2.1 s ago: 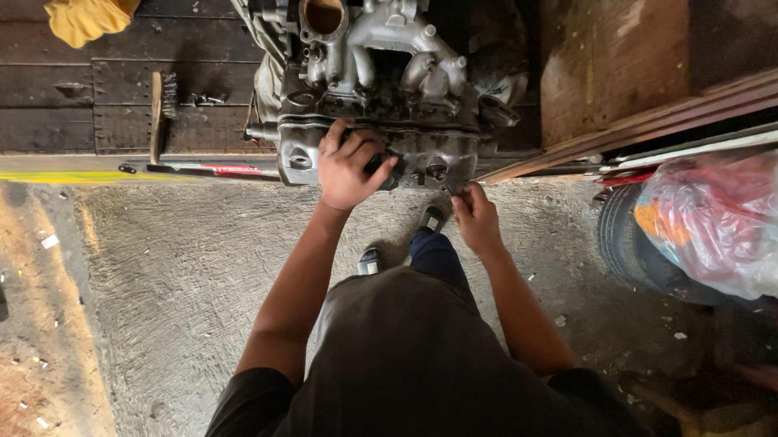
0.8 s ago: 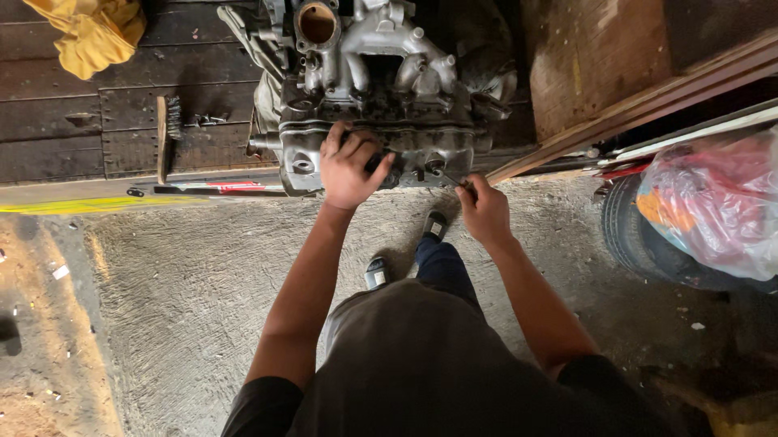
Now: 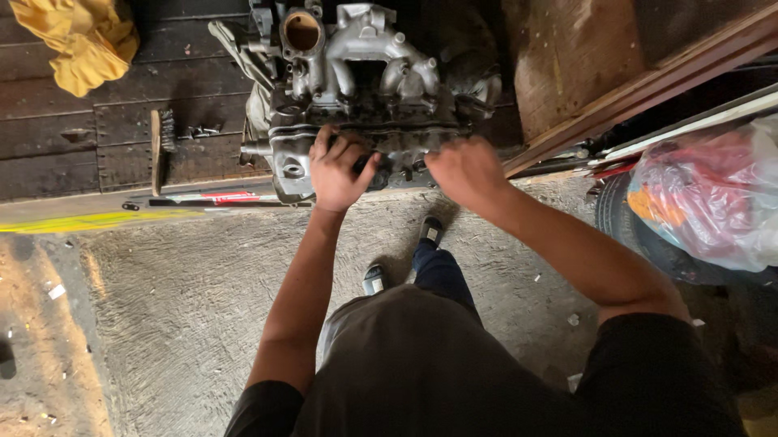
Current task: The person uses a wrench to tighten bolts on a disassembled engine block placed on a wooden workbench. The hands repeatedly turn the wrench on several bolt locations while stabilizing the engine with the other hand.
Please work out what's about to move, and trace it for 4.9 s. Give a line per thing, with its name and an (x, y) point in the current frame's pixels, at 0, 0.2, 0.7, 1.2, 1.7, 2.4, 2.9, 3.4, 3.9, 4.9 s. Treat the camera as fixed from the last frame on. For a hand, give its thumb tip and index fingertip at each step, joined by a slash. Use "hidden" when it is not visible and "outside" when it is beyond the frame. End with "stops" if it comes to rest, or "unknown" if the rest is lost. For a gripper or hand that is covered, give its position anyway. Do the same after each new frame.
metal wrench: (445, 165) (444, 159) (430, 192) (422, 191) (425, 189) (447, 166) (439, 189) (427, 193) (434, 188) (459, 171)
right hand: (448, 165)/(446, 164) (453, 166)/(457, 162) (434, 195)/(429, 194) (422, 193)/(418, 195) (423, 191)/(420, 191) (451, 169)/(461, 165) (446, 193)/(440, 186) (429, 198)/(427, 195) (432, 193)/(431, 189) (467, 176)/(468, 167)

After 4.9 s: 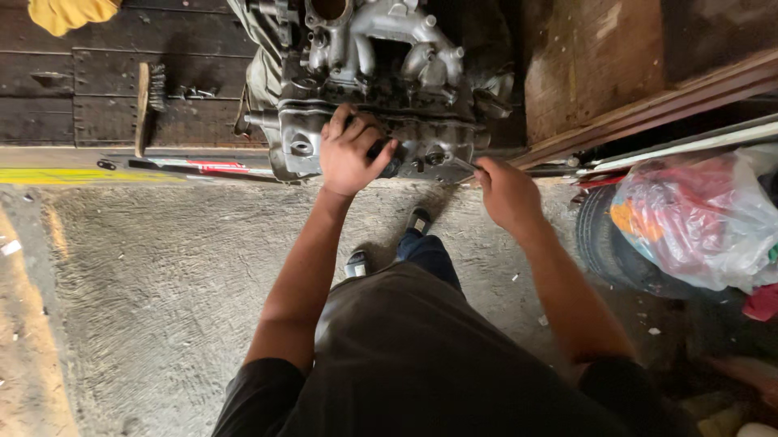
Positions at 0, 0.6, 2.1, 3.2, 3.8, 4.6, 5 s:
metal wrench: (468, 168) (436, 187) (434, 187) (477, 181) (437, 184) (438, 180) (445, 186)
right hand: (477, 173)/(477, 163) (438, 198)/(434, 195) (433, 195)/(429, 191) (482, 189)/(476, 186) (440, 194)/(438, 193) (436, 183)/(437, 178) (445, 195)/(444, 191)

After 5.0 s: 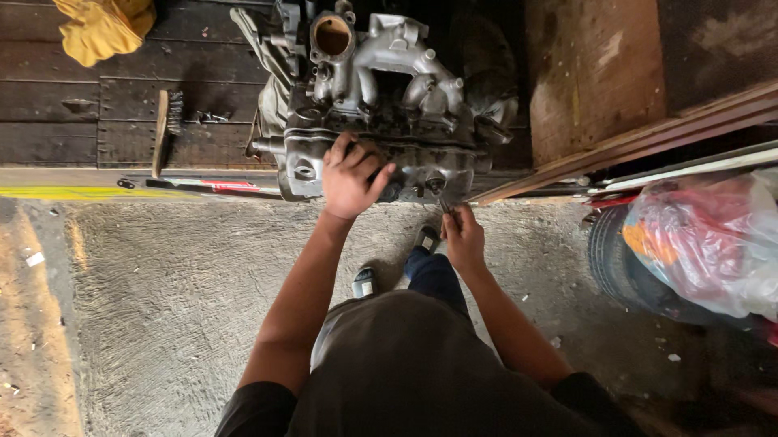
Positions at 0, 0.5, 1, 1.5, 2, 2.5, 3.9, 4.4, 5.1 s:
metal wrench: (446, 208) (459, 202) (464, 186) (437, 212) (423, 212) (424, 210) (439, 212) (430, 212) (422, 210)
right hand: (446, 216)/(445, 213) (458, 207)/(462, 201) (471, 192)/(476, 187) (441, 218)/(439, 216) (423, 214)/(421, 214) (422, 212)/(423, 210) (439, 220)/(438, 217) (431, 218)/(429, 217) (419, 210)/(418, 211)

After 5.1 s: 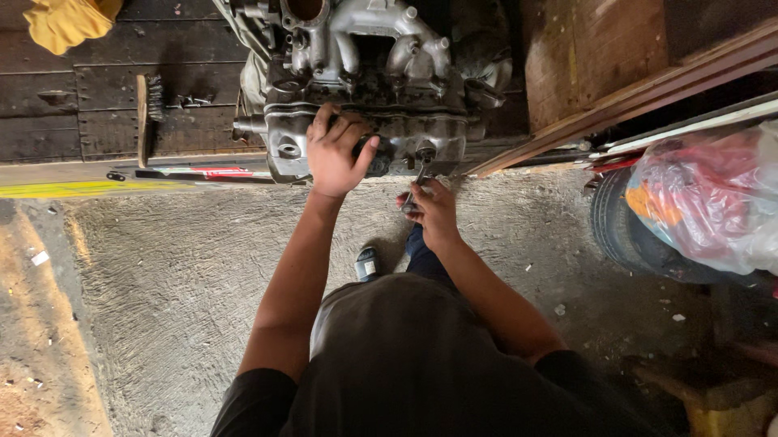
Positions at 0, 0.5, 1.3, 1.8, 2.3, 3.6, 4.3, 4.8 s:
metal wrench: (417, 185) (458, 178) (437, 197) (418, 184) (423, 181) (436, 176) (448, 148) (460, 183)
right hand: (414, 185)/(413, 186) (448, 179)/(452, 177) (442, 199)/(439, 199) (417, 190)/(416, 191) (420, 186)/(420, 182) (438, 184)/(438, 183) (479, 151)/(454, 138) (462, 185)/(458, 182)

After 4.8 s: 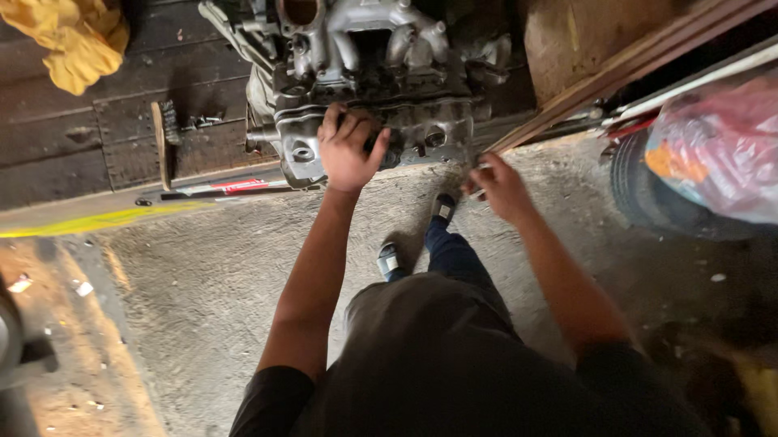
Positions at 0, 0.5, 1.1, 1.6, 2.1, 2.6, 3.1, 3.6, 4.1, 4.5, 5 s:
metal wrench: (474, 170) (432, 179) (438, 161) (457, 141) (445, 170) (436, 172) (438, 177) (440, 176) (438, 175) (441, 174) (463, 151)
left hand: (387, 130)/(376, 128) (377, 136)/(370, 129) (374, 141)/(358, 119) (382, 132)/(363, 107) (382, 129)/(364, 108) (375, 116)/(368, 102) (360, 101)/(353, 90) stops
right hand: (476, 172)/(472, 169) (433, 186)/(430, 180) (448, 166)/(449, 164) (467, 139)/(468, 137) (449, 178)/(446, 175) (439, 182)/(438, 178) (440, 185)/(439, 182) (442, 185)/(443, 180) (440, 185)/(440, 180) (441, 180)/(444, 176) (468, 150)/(474, 148)

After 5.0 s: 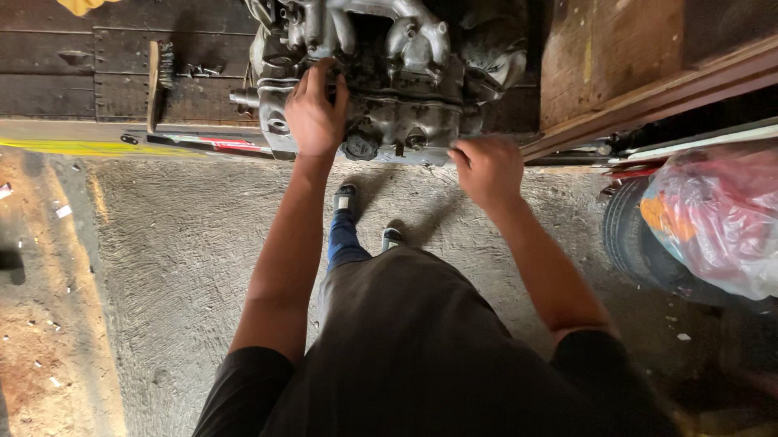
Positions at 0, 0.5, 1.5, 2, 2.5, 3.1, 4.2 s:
metal wrench: (444, 149) (461, 154) (411, 177) (417, 167) (442, 151) (441, 168) (422, 167)
right hand: (449, 149)/(455, 148) (463, 165)/(463, 166) (410, 182)/(412, 178) (412, 173)/(414, 171) (448, 155)/(454, 149) (444, 183)/(445, 177) (417, 177)/(419, 172)

